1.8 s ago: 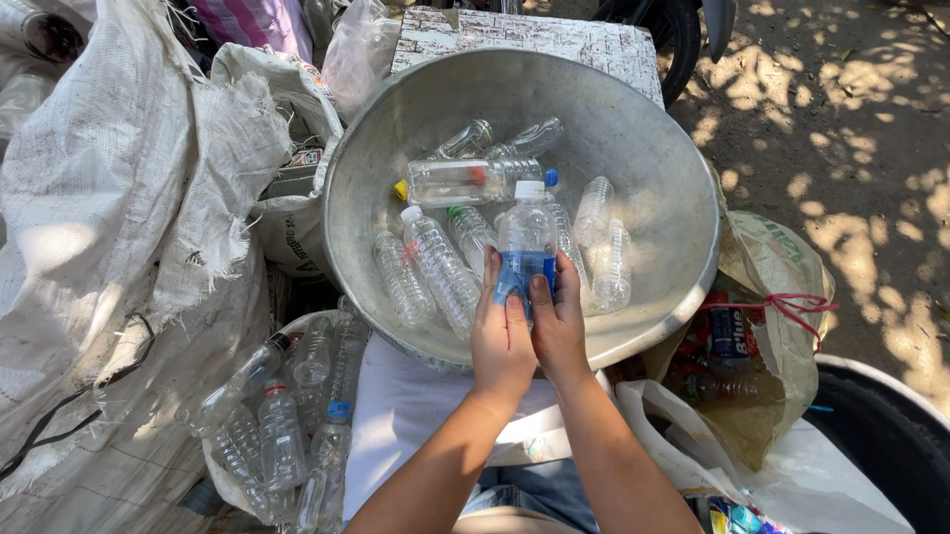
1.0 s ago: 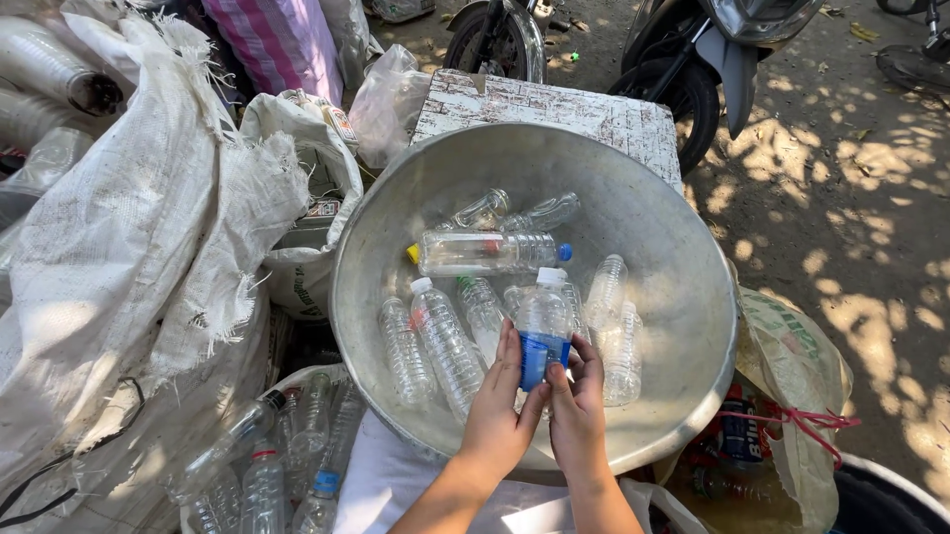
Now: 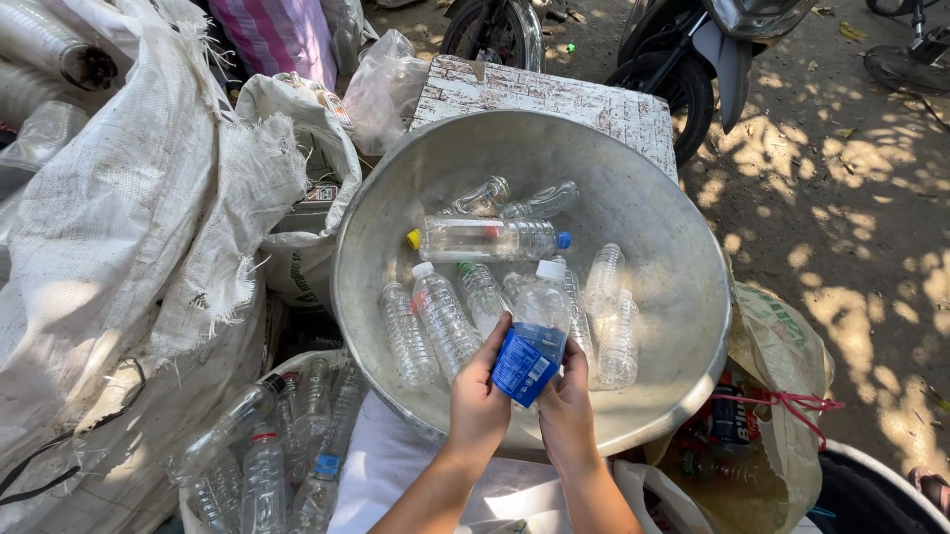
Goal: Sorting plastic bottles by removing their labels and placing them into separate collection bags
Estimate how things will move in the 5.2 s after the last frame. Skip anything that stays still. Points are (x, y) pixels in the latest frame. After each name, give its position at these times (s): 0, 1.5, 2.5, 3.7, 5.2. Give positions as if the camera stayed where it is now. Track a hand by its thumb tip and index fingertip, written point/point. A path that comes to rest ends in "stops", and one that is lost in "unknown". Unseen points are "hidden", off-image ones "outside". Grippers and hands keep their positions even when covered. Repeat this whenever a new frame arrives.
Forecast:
clear plastic bottle with white cap: (540, 329) (541, 343) (526, 339) (541, 363) (537, 378)
blue Pocari Sweat label: (525, 365) (518, 373) (525, 380) (513, 350) (538, 377)
left hand: (516, 364)/(505, 317) (510, 371)/(508, 330) (509, 375)/(497, 324) (505, 359)/(509, 333) (501, 357)/(515, 349)
right hand: (530, 374)/(554, 332) (535, 381)/(561, 336) (548, 371)/(551, 336) (532, 369)/(523, 351) (531, 351)/(534, 349)

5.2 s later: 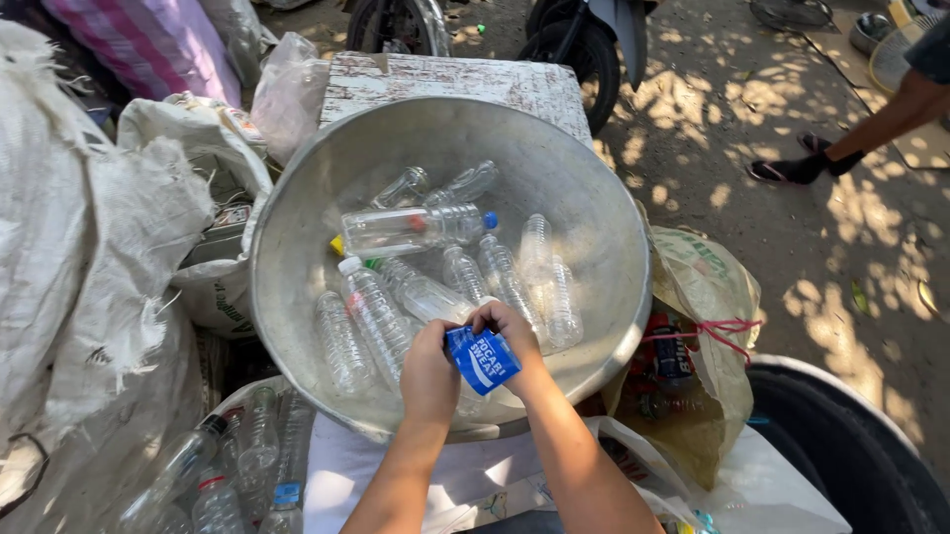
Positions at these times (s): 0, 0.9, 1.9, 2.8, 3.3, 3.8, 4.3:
blue Pocari Sweat label: (482, 357) (549, 288) (902, 499) (928, 470) hidden hidden hidden
left hand: (447, 345)/(459, 334) (489, 320)/(488, 305) (798, 464)/(800, 453) (838, 521)/(850, 519) outside (689, 452)/(682, 454) (631, 448)/(643, 415)
right hand: (477, 334)/(479, 331) (516, 323)/(517, 292) (854, 485)/(855, 489) (818, 530)/(818, 526) outside (810, 498)/(808, 500) (754, 484)/(741, 471)

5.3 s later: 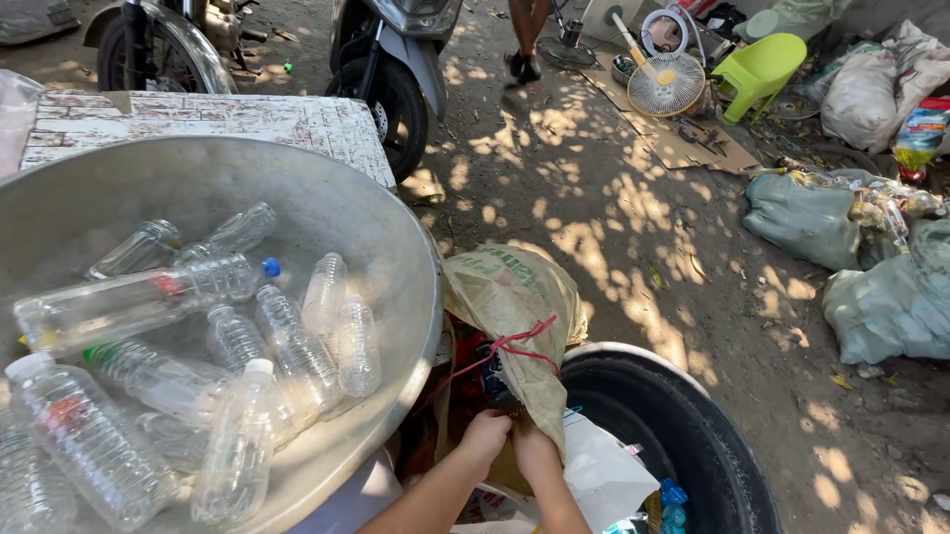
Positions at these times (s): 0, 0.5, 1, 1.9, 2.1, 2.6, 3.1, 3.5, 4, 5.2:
small bottle with green cap and green label: hidden hidden hidden (451, 408) (386, 410) (271, 420) (250, 422) (246, 460) (268, 468) (265, 465)
left hand: (507, 423)/(517, 420) (505, 419)/(517, 421) (495, 421)/(511, 424) (437, 464)/(423, 381) (382, 483)/(348, 397) (254, 453)/(232, 390) (258, 466)/(202, 408) (256, 478)/(195, 432) (260, 501)/(222, 464) (264, 478)/(236, 465)
right hand: (507, 478)/(502, 461) (506, 504)/(503, 489) (511, 436)/(511, 426) (460, 492)/(479, 468) (415, 453)/(430, 405) (312, 440)/(291, 414) (256, 505)/(291, 414) (289, 499)/(303, 420) (291, 524)/(324, 426) outside/(316, 444)

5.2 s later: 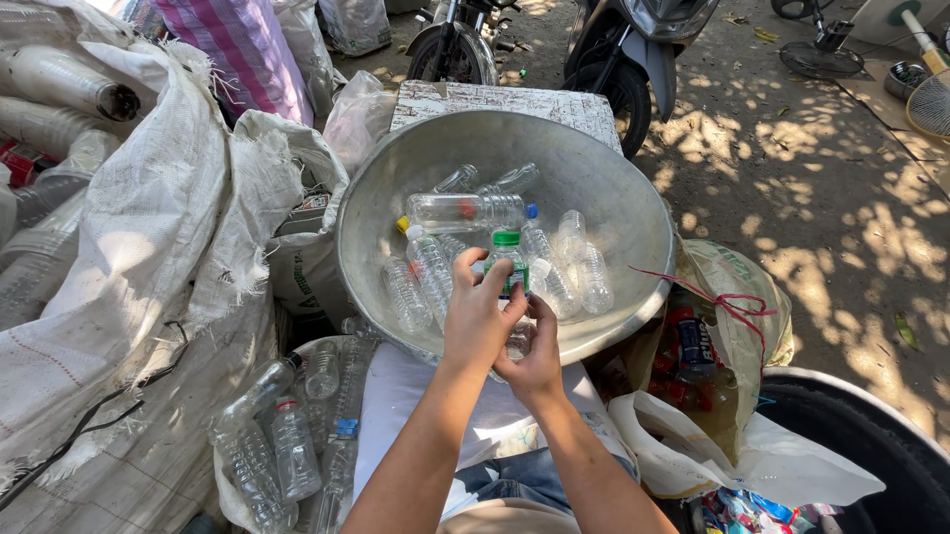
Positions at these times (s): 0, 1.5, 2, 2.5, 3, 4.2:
small bottle with green cap and green label: (511, 289) (513, 269) (508, 278) (505, 286) (515, 280) (505, 293)
left hand: (517, 287)/(511, 268) (511, 256)/(514, 231) (509, 262)/(513, 242) (508, 259)/(503, 255) (518, 283)/(497, 236) (507, 271)/(492, 250)
right hand: (494, 345)/(531, 296) (523, 273)/(537, 240) (513, 282)/(530, 246) (508, 287)/(526, 251) (531, 284)/(542, 251) (519, 301)/(532, 262)

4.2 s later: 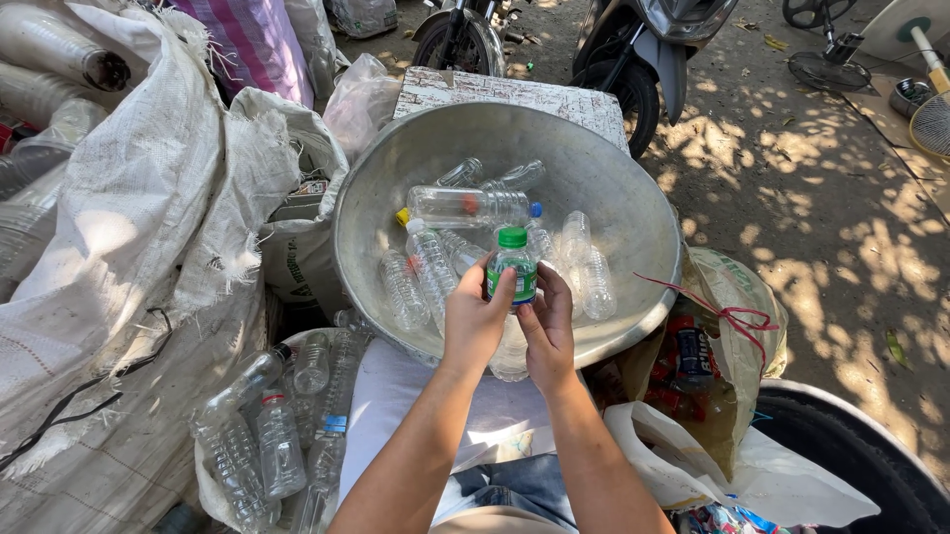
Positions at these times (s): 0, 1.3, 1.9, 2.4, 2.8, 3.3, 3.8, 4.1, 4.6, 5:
small bottle with green cap and green label: (511, 297) (505, 302) (509, 296) (516, 280) (523, 276) (524, 284) (530, 297) (532, 302) (533, 313) (533, 314)
left hand: (515, 274)/(499, 251) (500, 286)/(501, 256) (493, 285)/(498, 258) (514, 271)/(504, 265) (507, 270)/(507, 263) (525, 283)/(528, 258) (526, 294)/(535, 269) (530, 293)/(531, 280) (526, 299)/(532, 282) (545, 318)/(539, 280)
right hand: (525, 306)/(540, 266) (510, 313)/(531, 273) (512, 311)/(536, 272) (512, 302)/(540, 266) (522, 299)/(550, 264) (532, 303)/(556, 268) (537, 309)/(558, 271) (538, 313)/(559, 273) (537, 325)/(560, 283) (545, 325)/(562, 286)

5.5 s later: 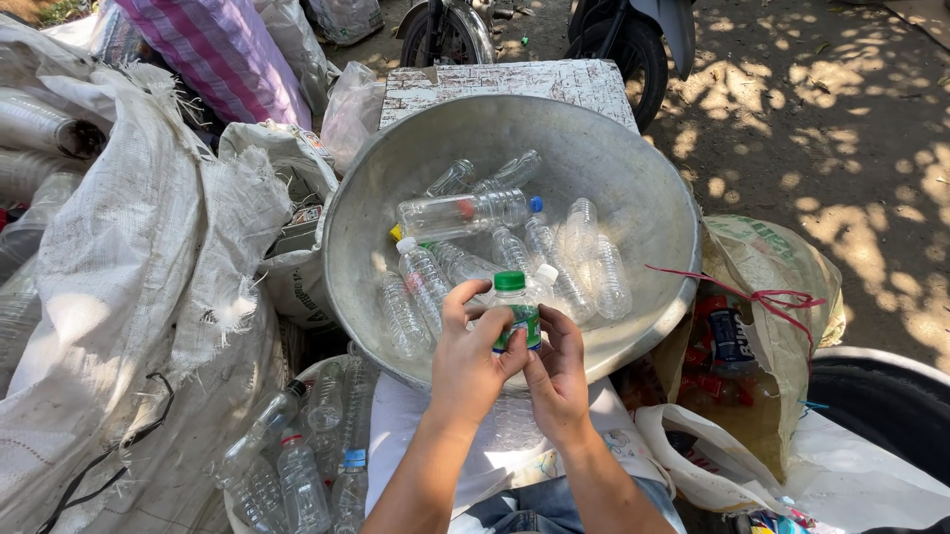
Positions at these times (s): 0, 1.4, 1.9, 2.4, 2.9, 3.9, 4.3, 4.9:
left hand: (528, 337)/(514, 324) (518, 349)/(494, 291) (523, 357)/(491, 295) (517, 360)/(483, 292) (490, 352)/(489, 292) (520, 343)/(491, 291) stops
right hand: (526, 356)/(543, 308) (546, 343)/(545, 303) (544, 350)/(546, 305) (525, 357)/(539, 308) (537, 354)/(544, 305) (530, 347)/(538, 328) (529, 344)/(534, 315) (528, 341)/(538, 336)

